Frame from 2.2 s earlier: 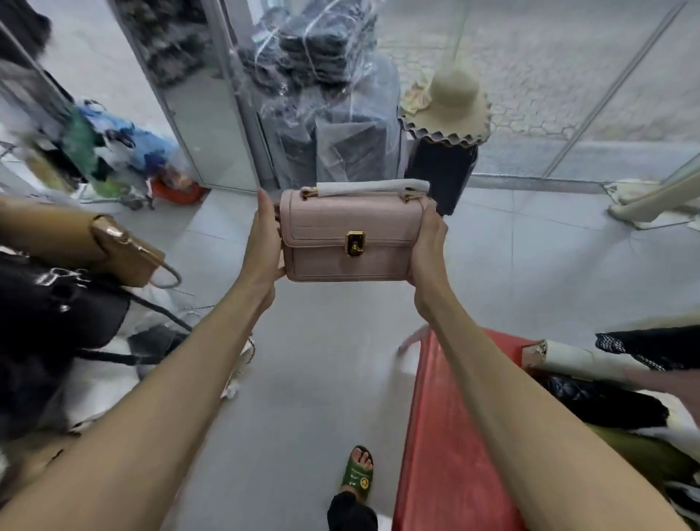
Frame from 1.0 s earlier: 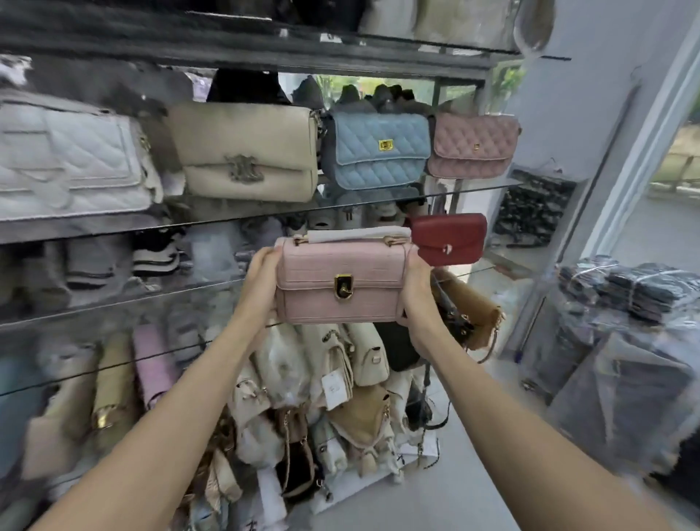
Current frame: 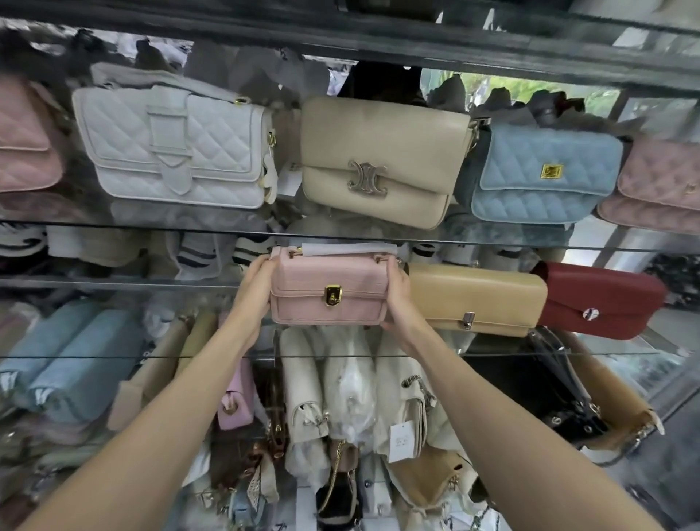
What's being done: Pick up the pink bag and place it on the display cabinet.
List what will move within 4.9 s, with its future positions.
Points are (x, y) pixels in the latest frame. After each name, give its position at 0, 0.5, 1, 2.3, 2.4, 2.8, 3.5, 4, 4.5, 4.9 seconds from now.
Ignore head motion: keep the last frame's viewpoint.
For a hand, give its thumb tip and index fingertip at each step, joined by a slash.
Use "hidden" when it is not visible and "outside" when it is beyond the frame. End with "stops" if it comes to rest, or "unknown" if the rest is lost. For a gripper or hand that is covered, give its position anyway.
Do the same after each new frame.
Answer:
left hand: (277, 255)/(279, 253) (279, 275)/(272, 265) (390, 277)/(385, 292) unknown
right hand: (390, 251)/(388, 262) (382, 273)/(394, 277) (509, 342)/(496, 336) unknown

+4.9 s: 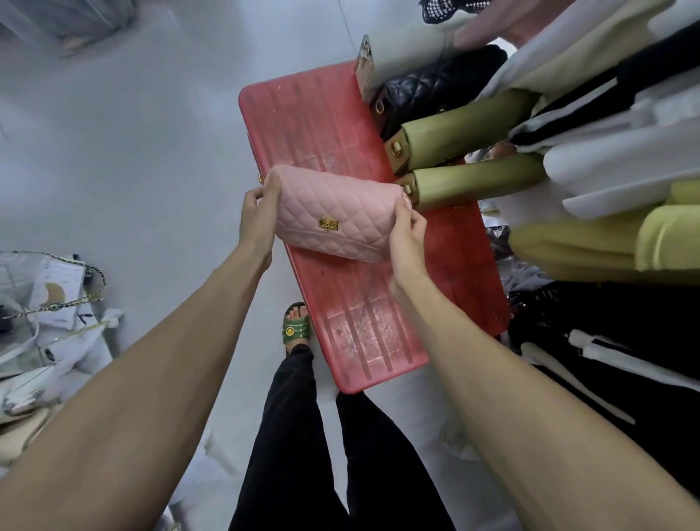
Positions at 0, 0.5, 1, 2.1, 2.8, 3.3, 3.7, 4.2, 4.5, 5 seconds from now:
small pink quilted bag: (335, 214) (196, 144) hidden hidden hidden hidden hidden hidden hidden hidden
left hand: (272, 173)/(277, 193) outside/(36, 121) unknown
right hand: (398, 195)/(395, 208) (337, 48)/(332, 73) unknown

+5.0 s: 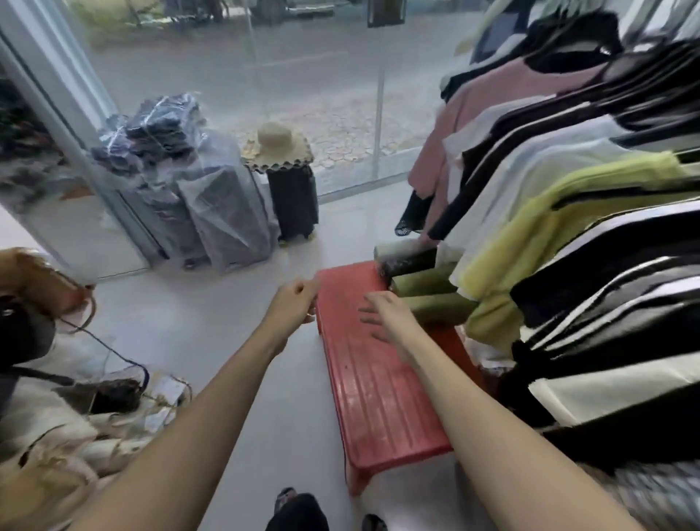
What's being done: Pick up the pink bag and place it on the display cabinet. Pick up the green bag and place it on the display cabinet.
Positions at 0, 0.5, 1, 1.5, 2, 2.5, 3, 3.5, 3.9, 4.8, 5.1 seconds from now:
olive green bag with gold clasp: (435, 309) (435, 309) (429, 299) (408, 302) (363, 299) (364, 302) (362, 297) (341, 252) (291, 194) outside hidden
left hand: (322, 280)/(317, 298) (378, 298)/(377, 302) (393, 311)/(395, 313) (370, 310)/(370, 315) (324, 287)/(321, 290) (337, 286)/(332, 291) (330, 271)/(332, 281) (303, 223)/(308, 234) (219, 160)/(243, 178) unknown
right hand: (369, 296)/(364, 300) (407, 308)/(402, 311) (407, 304)/(417, 301) (388, 308)/(392, 304) (371, 307)/(384, 304) (387, 302)/(405, 315) (386, 297)/(398, 313) (370, 255)/(379, 269) (337, 181)/(340, 197) outside outside

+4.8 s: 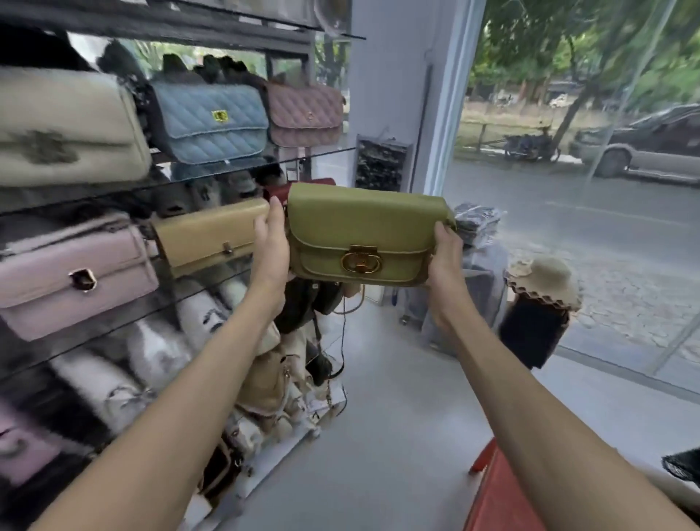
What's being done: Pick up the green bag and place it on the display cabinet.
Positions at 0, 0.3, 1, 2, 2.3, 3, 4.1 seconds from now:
olive green bag with gold clasp: (366, 235) (221, 242) outside outside outside outside outside
left hand: (263, 195)/(277, 205) (80, 206)/(122, 226) outside unknown
right hand: (433, 221)/(434, 224) (297, 218)/(304, 219) outside outside outside outside outside

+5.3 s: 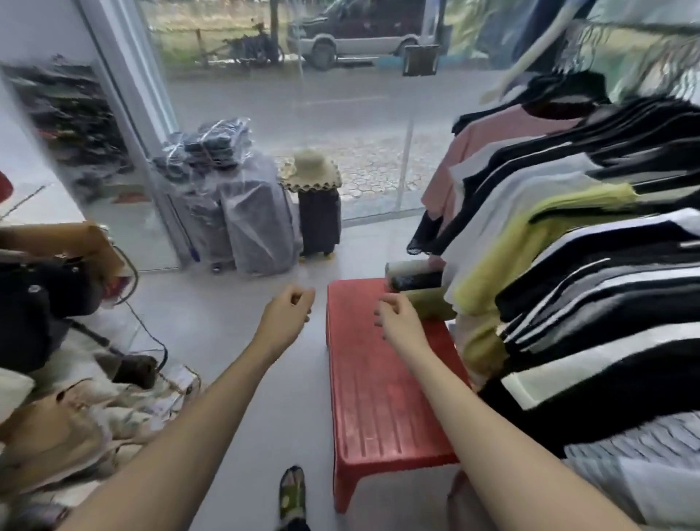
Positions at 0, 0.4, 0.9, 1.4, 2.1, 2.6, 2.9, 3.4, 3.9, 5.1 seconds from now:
olive green bag with gold clasp: (427, 304) (427, 304) (427, 304) (432, 300) (397, 303) (368, 301) (367, 302) (361, 297) (347, 260) (85, 185)
left hand: (313, 290)/(312, 306) (358, 278)/(358, 284) (390, 293)/(387, 294) (398, 307)/(397, 308) (359, 294)/(360, 298) (347, 283)/(335, 287) (343, 283)/(336, 289) (334, 273)/(333, 283) (308, 235)/(312, 244) outside
right hand: (379, 306)/(374, 301) (399, 293)/(398, 292) (409, 293)/(413, 292) (403, 300)/(415, 294) (380, 301)/(387, 297) (383, 292)/(401, 302) (386, 288)/(399, 305) (382, 285)/(392, 299) (374, 246)/(378, 265) (171, 156)/(178, 166)

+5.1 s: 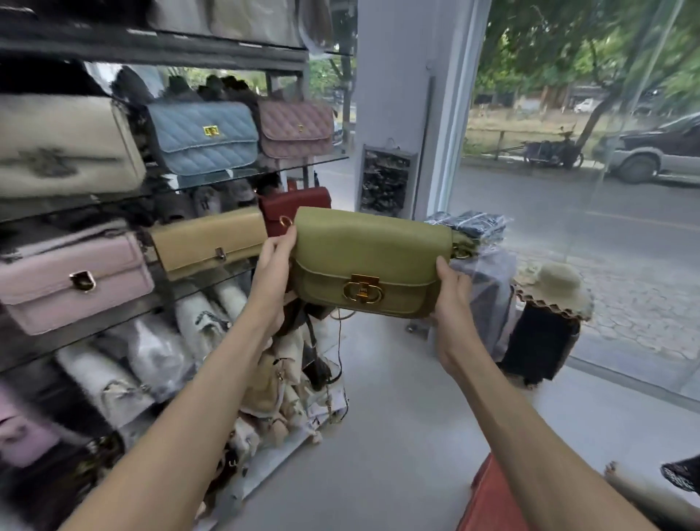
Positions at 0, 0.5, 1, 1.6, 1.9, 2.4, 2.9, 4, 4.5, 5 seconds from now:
olive green bag with gold clasp: (370, 264) outside outside hidden hidden hidden outside hidden outside hidden
left hand: (283, 230)/(293, 243) outside unknown
right hand: (433, 260)/(433, 267) (94, 281)/(129, 288) outside unknown

